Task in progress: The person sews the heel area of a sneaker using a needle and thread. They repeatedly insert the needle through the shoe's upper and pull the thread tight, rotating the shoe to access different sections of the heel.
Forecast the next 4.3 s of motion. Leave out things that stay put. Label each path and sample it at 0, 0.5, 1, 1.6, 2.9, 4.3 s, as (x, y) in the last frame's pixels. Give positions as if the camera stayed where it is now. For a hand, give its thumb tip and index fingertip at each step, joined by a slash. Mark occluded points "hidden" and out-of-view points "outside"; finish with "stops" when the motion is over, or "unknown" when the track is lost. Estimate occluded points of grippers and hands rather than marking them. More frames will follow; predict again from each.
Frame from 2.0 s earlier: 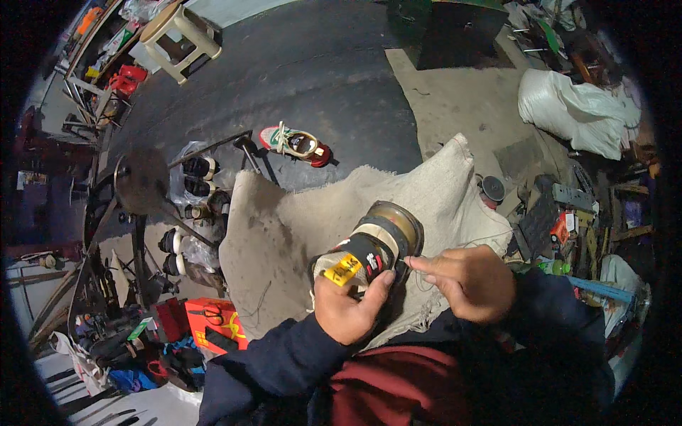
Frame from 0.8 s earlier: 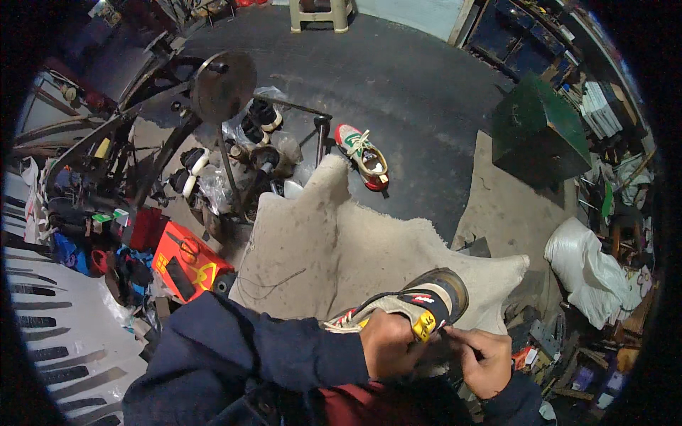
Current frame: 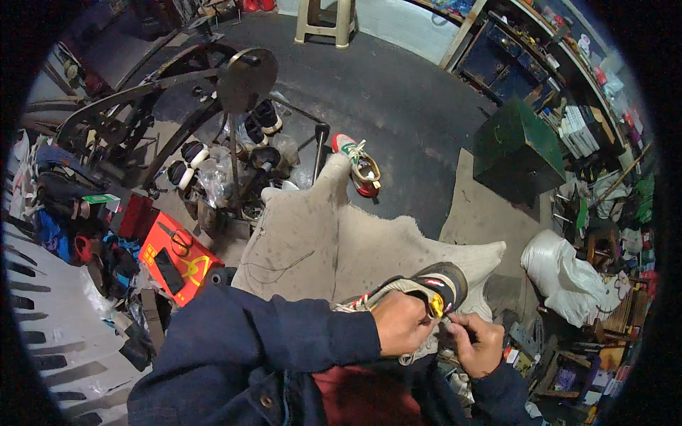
beige and blue sneaker: (424, 294) (424, 296) (422, 303) (419, 293) (396, 286) (372, 279)
sewing needle with dark thread: (447, 317) (444, 319) (447, 315) (447, 308) (451, 311) (424, 270)
left hand: (434, 324)/(422, 321) (426, 327)/(412, 309) (407, 305)/(405, 307) (409, 297)/(418, 292) (394, 284)/(409, 264) (196, 170)/(207, 194)
right hand: (454, 326)/(455, 319) (452, 323)/(452, 317) (450, 320)/(452, 318) (449, 312)/(455, 312) (456, 326)/(450, 277) (399, 274)/(424, 268)

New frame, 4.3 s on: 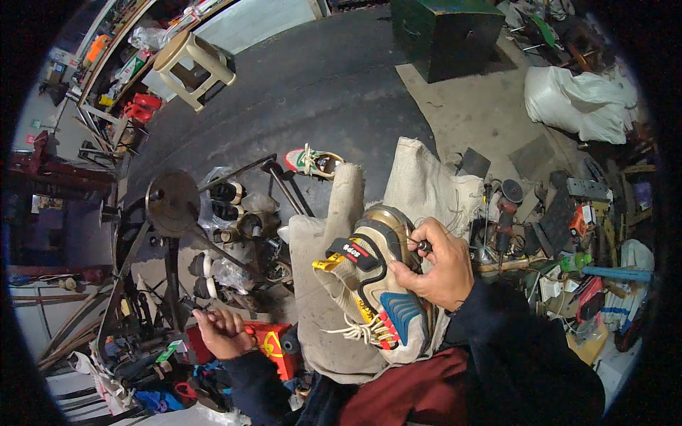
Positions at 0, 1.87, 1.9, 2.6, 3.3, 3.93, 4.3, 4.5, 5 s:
sewing needle with dark thread: (417, 244) (434, 211) (431, 208) (419, 223) (420, 249) (476, 206) (444, 238) (411, 262) (408, 258)
left hand: (191, 307)/(211, 315) (288, 295)/(292, 292) (291, 298)/(292, 300) (210, 323)/(234, 330) (278, 352)/(297, 365) (220, 330)/(225, 327) (333, 320)/(316, 282) (331, 310)/(324, 273) (386, 275)/(378, 254)
right hand: (394, 265)/(415, 242) (445, 224)/(433, 243) (442, 218)/(429, 241) (398, 251)/(415, 236) (386, 263)/(412, 263) (456, 201)/(455, 202) (456, 254)/(443, 228) (428, 282)/(409, 254) (430, 280)/(407, 255)

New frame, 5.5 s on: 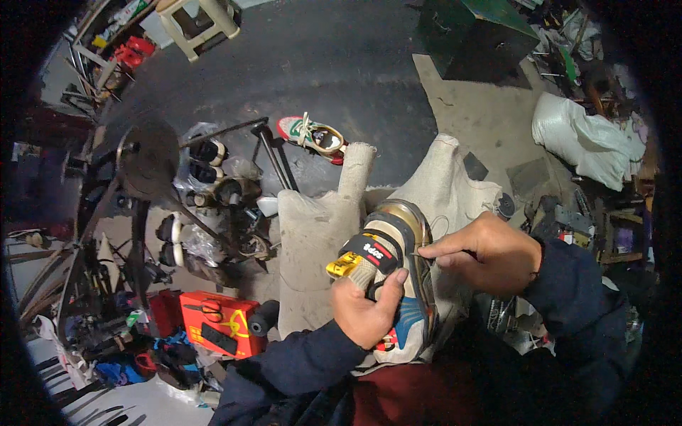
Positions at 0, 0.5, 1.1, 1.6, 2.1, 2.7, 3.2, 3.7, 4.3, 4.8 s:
beige and blue sneaker: (392, 268) (388, 262) (401, 270) (410, 270) (409, 277) (377, 276) (372, 273) (375, 279) (380, 272) (386, 269)
sewing needle with dark thread: (418, 253) (413, 253) (438, 255) (443, 251) (444, 248) (424, 253) (419, 251) (416, 247) (425, 240) (491, 250)
left hand: (400, 273)/(401, 265) (399, 273)/(399, 262) (404, 270)/(405, 264) (420, 275)/(415, 247) (397, 282)/(407, 263) (337, 273)/(341, 274) (341, 280)/(348, 255) (399, 269)/(393, 249) (391, 268)/(396, 259) (412, 280)/(407, 258)
right hand: (447, 259)/(424, 253) (433, 259)/(425, 253) (449, 260)/(437, 256) (453, 256)/(441, 250) (454, 253)/(442, 247) (437, 259)/(431, 251) (430, 257)/(427, 249) (428, 250)/(430, 239) (412, 264)/(446, 229) (494, 267)/(488, 237)

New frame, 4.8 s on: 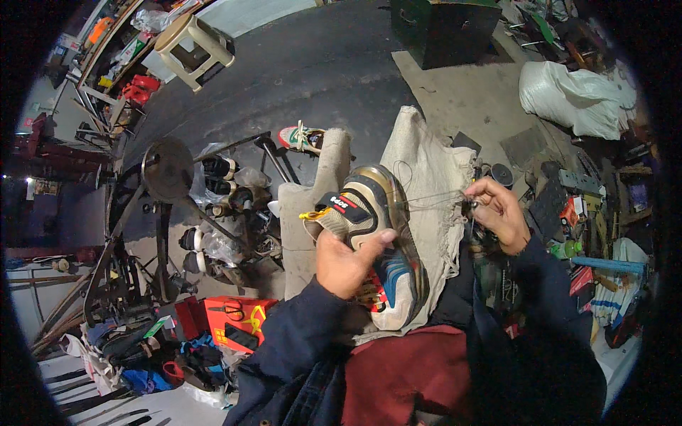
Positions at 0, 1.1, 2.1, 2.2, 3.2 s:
sewing needle with dark thread: (465, 199) (445, 236) (404, 203) (404, 203) (394, 198)
left hand: (388, 234)/(381, 216) (380, 206)/(375, 193) (249, 244)/(273, 261) (251, 242)/(273, 264) (367, 225)/(369, 215)
right hand: (468, 212)/(462, 190) (444, 243)/(448, 257) (384, 240)/(406, 215) (384, 239)/(405, 213) (407, 209)/(407, 199)

